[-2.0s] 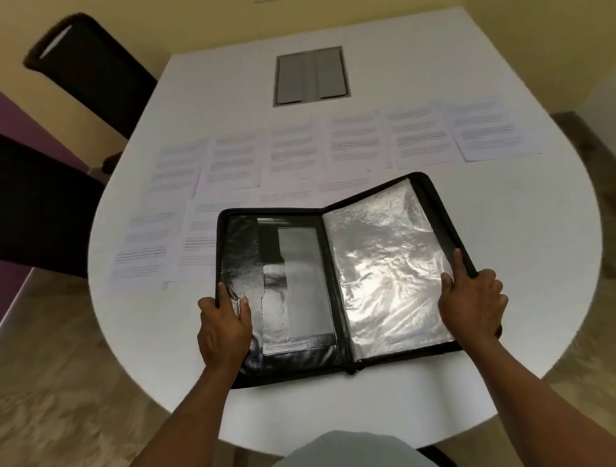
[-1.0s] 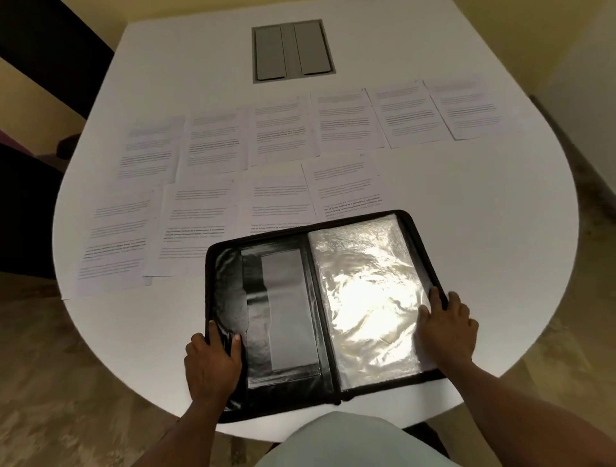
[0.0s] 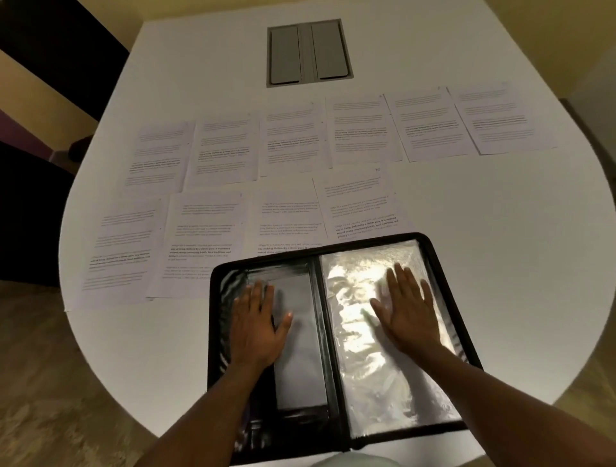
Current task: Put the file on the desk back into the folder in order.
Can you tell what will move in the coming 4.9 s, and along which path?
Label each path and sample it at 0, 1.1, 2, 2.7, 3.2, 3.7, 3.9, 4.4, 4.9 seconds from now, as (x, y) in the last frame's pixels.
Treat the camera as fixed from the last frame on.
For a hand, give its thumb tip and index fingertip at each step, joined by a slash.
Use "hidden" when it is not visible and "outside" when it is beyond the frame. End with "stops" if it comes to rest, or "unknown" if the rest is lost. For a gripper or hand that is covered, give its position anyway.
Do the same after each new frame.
black zip folder with clear sleeves: (332, 345) (324, 325) (334, 343) (332, 346) (348, 345) stops
printed paper sheet numbered 1: (159, 159) (159, 159) (159, 159) (159, 159) (159, 159) (159, 159) (154, 159) (146, 146) (188, 156)
left hand: (289, 312)/(269, 284) (307, 227)/(287, 210) (324, 339)/(310, 300) (325, 313)/(303, 286) (204, 217)/(184, 208) (131, 182)/(105, 183) (134, 185)/(103, 190) (126, 170)/(110, 175) (153, 182)/(155, 177)
right hand: (375, 298)/(392, 271) (347, 220)/(358, 199) (359, 320)/(371, 286) (357, 300)/(370, 265) (245, 207)/(255, 200) (179, 176)/(184, 176) (175, 177)/(180, 175) (176, 163)/(171, 161) (235, 187)/(236, 186)

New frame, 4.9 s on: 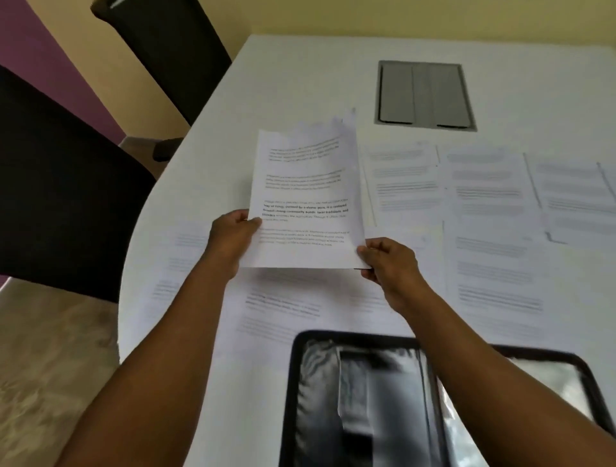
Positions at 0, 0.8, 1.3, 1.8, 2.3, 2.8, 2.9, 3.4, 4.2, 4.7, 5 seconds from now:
black zip folder with clear sleeves: (428, 409) (428, 409) (428, 409) outside outside outside outside outside outside outside outside
printed paper sheet numbered 1: (306, 197) (561, 458) outside outside outside outside outside (525, 260) (518, 269) (496, 295) (484, 332)
left hand: (259, 220)/(261, 214) outside (514, 411)/(500, 385) (502, 384)/(500, 383) (499, 372)/(498, 368) (504, 380)/(514, 380) (502, 388)/(520, 389) (524, 384)/(526, 380) (522, 386)/(518, 376) (488, 368)/(492, 367) (484, 364)/(495, 363)
right hand: (359, 249)/(360, 248) outside outside outside outside outside outside (588, 284)/(582, 276) (578, 289)/(571, 281) (564, 297)/(548, 288) (542, 328)/(524, 314)

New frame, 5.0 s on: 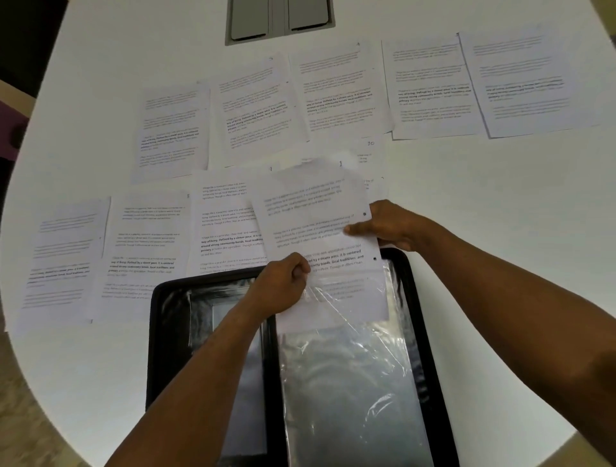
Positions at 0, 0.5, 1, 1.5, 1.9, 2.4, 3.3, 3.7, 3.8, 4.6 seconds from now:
black zip folder with clear sleeves: (276, 366) (277, 366) (278, 369) (279, 373) (280, 380) (272, 428) (290, 371) (288, 339) stops
printed paper sheet numbered 1: (322, 246) (336, 300) (345, 345) (343, 357) (340, 349) (284, 356) (263, 351) (283, 349) stops
left hand: (300, 276)/(308, 273) (321, 275)/(321, 280) (322, 275)/(320, 280) (317, 276)/(317, 280) (313, 289)/(305, 266) (282, 379)/(265, 337) (191, 379)/(183, 359) (145, 269)/(137, 262) (137, 231)/(127, 224) (148, 159)/(122, 161)
right hand: (345, 233)/(343, 222) (351, 257)/(358, 250) (344, 261)/(344, 262) (376, 241)/(379, 247) (370, 346)/(400, 359) (270, 348)/(253, 354) (246, 393)/(243, 350) (190, 266)/(197, 253) (189, 221)/(196, 210) (190, 136)/(193, 139)

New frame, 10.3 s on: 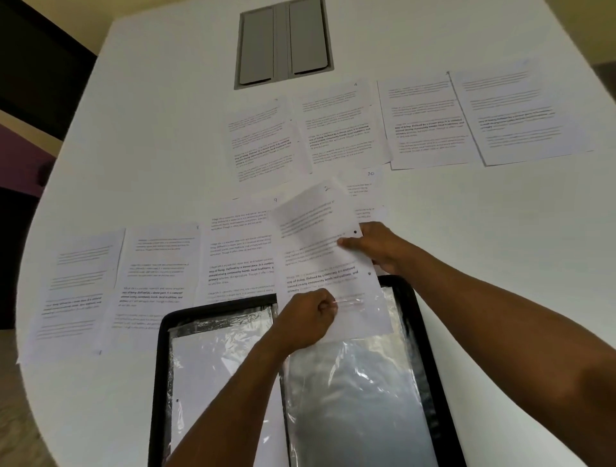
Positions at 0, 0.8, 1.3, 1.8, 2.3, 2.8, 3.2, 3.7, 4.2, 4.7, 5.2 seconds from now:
black zip folder with clear sleeves: (285, 385) (286, 384) (287, 385) (286, 387) (287, 386) (288, 387) (290, 378) (291, 364) (298, 360) (312, 352) (326, 359)
printed paper sheet numbered 2: (325, 265) (334, 284) (344, 322) (345, 342) (353, 376) (358, 394) (357, 377) (347, 357) (289, 345) (258, 359) (281, 368)
left hand: (332, 307)/(334, 308) (340, 306)/(340, 308) (364, 297)/(363, 298) (362, 294)/(360, 295) (354, 310)/(353, 304) (345, 304)/(350, 302) (339, 305)/(343, 304) (362, 386)/(346, 356) (246, 435)/(267, 414) (155, 430)/(136, 395) (217, 427)/(207, 393)
right hand: (336, 243)/(339, 237) (348, 261)/(353, 255) (364, 280)/(368, 277) (356, 286)/(363, 280) (359, 286)/(358, 282) (357, 291)/(354, 298) (374, 319)/(399, 342) (372, 374)/(373, 386) (285, 403)/(269, 418) outside/(247, 408) (243, 458)/(233, 394)

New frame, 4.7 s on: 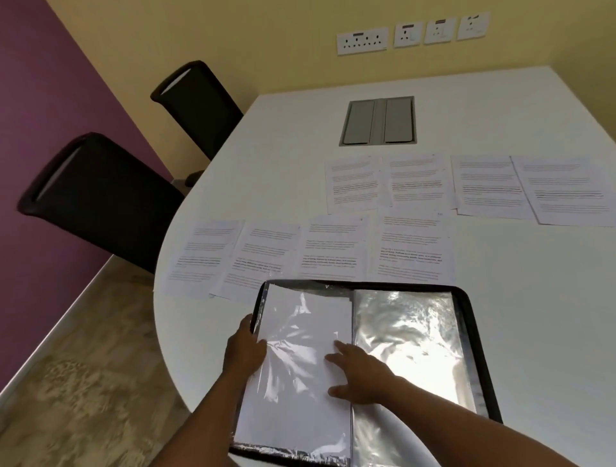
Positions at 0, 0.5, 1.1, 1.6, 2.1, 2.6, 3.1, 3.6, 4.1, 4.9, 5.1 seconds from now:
black zip folder with clear sleeves: (354, 371) (365, 384) (363, 373) (363, 373) (363, 373) (363, 373) (363, 373) (363, 373) (339, 369) (331, 373) (331, 377)
printed paper sheet numbered 2: (298, 371) (308, 373) (290, 341) stops
printed paper sheet numbered 3: (354, 183) (354, 183) (354, 183) (354, 183) (353, 183) (360, 166) (379, 237) (446, 324) (487, 309) (480, 275) (483, 270)
left hand: (262, 341)/(251, 316) (299, 360)/(289, 341) (327, 236)/(320, 231) (348, 196)/(328, 196) (337, 195)/(329, 191) (330, 186)/(331, 180) (337, 265)/(339, 258) (365, 331)/(370, 329) (391, 309)/(385, 290) (389, 295)/(392, 296) (392, 299)/(391, 294)
right hand: (328, 388)/(326, 349) (316, 387)/(314, 340) (368, 239)/(377, 231) (381, 192)/(398, 187) (381, 186)/(387, 186) (391, 186)/(395, 189) (415, 253)/(416, 252) (485, 302)/(487, 299) (539, 293)/(541, 289) (524, 260)/(526, 256) (525, 258)/(526, 256)

